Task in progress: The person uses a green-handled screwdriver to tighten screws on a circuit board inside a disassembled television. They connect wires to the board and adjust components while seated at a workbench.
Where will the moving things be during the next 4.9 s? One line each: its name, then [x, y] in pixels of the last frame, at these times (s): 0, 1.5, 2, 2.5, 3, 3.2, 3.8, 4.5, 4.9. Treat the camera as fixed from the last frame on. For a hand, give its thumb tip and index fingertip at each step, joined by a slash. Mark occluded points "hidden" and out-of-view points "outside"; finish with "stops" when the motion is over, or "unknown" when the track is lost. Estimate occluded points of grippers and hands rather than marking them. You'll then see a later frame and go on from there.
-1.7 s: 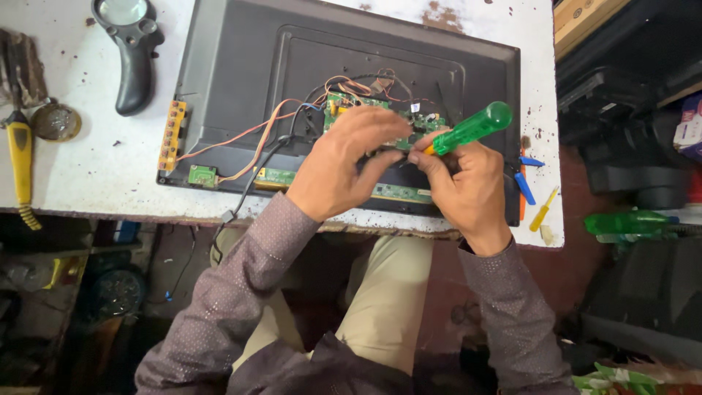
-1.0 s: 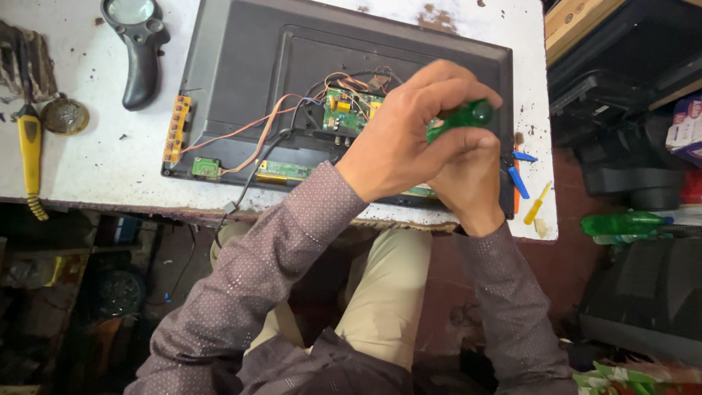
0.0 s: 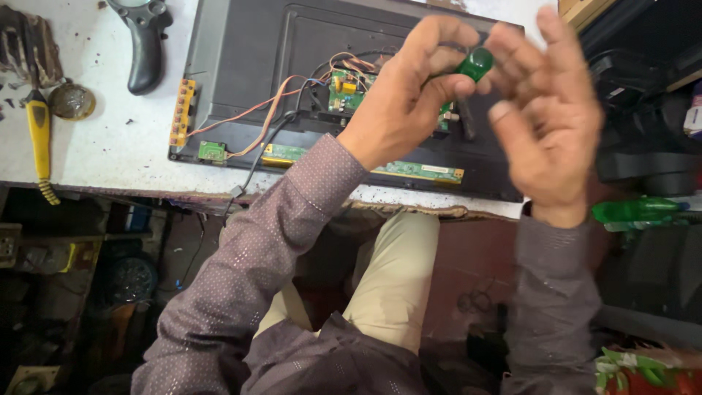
green-handled screwdriver: [466, 72] [451, 97] [465, 89] [456, 98] [455, 90] [449, 103] [447, 100] [446, 84] [480, 106]
left hand: [464, 79]/[466, 44] [362, 143]/[292, 94] [360, 144]/[315, 101] [361, 141]/[316, 101] [361, 142]/[313, 98] [361, 143]/[313, 100] [358, 142]/[312, 100] [350, 143]/[300, 95] [119, 123]/[101, 105]
right hand: [489, 102]/[514, 35] [474, 65]/[514, 70] [489, 62]/[522, 66] [467, 68]/[501, 71] [474, 72]/[509, 67] [468, 78]/[499, 73] [466, 71]/[498, 82] [430, 97]/[456, 67] [489, 108]/[484, 110]

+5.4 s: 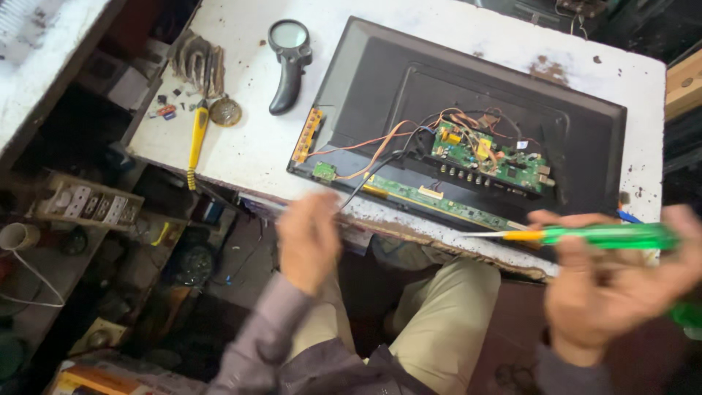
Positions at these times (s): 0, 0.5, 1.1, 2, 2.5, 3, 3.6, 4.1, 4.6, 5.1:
green-handled screwdriver: [570, 236] [499, 252] [509, 253] [518, 176] [493, 158] [487, 147] [496, 140] [494, 141] [485, 133] [499, 140]
small dark screw: [337, 192] [411, 247] [419, 246] [440, 179] [429, 173] hidden hidden hidden hidden hidden
left hand: [325, 206]/[332, 200] [403, 251]/[406, 246] [408, 247]/[412, 243] [391, 248]/[391, 232] [386, 247]/[385, 231] [399, 243]/[400, 226] [442, 177]/[435, 169] [437, 176]/[432, 168] stops
right hand: [572, 234]/[644, 219] [497, 249]/[568, 240] [505, 246]/[579, 243] [506, 176]/[572, 154] [481, 159]/[533, 129] [471, 152]/[524, 115] [529, 119]/[539, 108] [529, 129]/[539, 124] [517, 121]/[524, 110] [528, 124]/[540, 133]

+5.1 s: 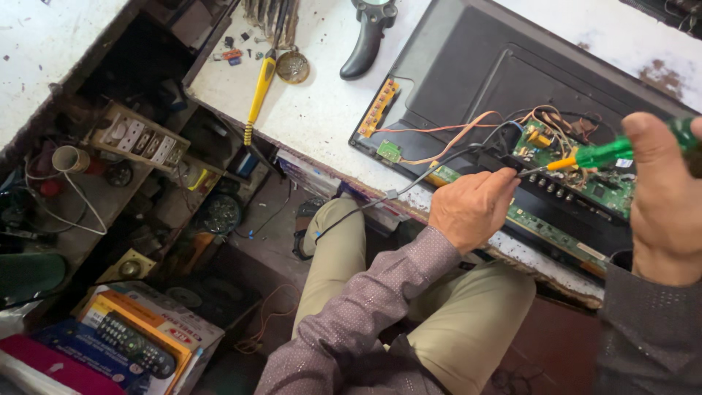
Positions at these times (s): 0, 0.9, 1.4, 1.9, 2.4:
left hand: [517, 184]/[513, 174] [511, 198]/[504, 170] [467, 212]/[464, 195] [393, 190]/[371, 163] [396, 190]/[380, 161]
right hand: [642, 145]/[653, 157] [626, 125]/[672, 141] [632, 135]/[669, 144] [633, 149]/[667, 131] [630, 147]/[684, 132]

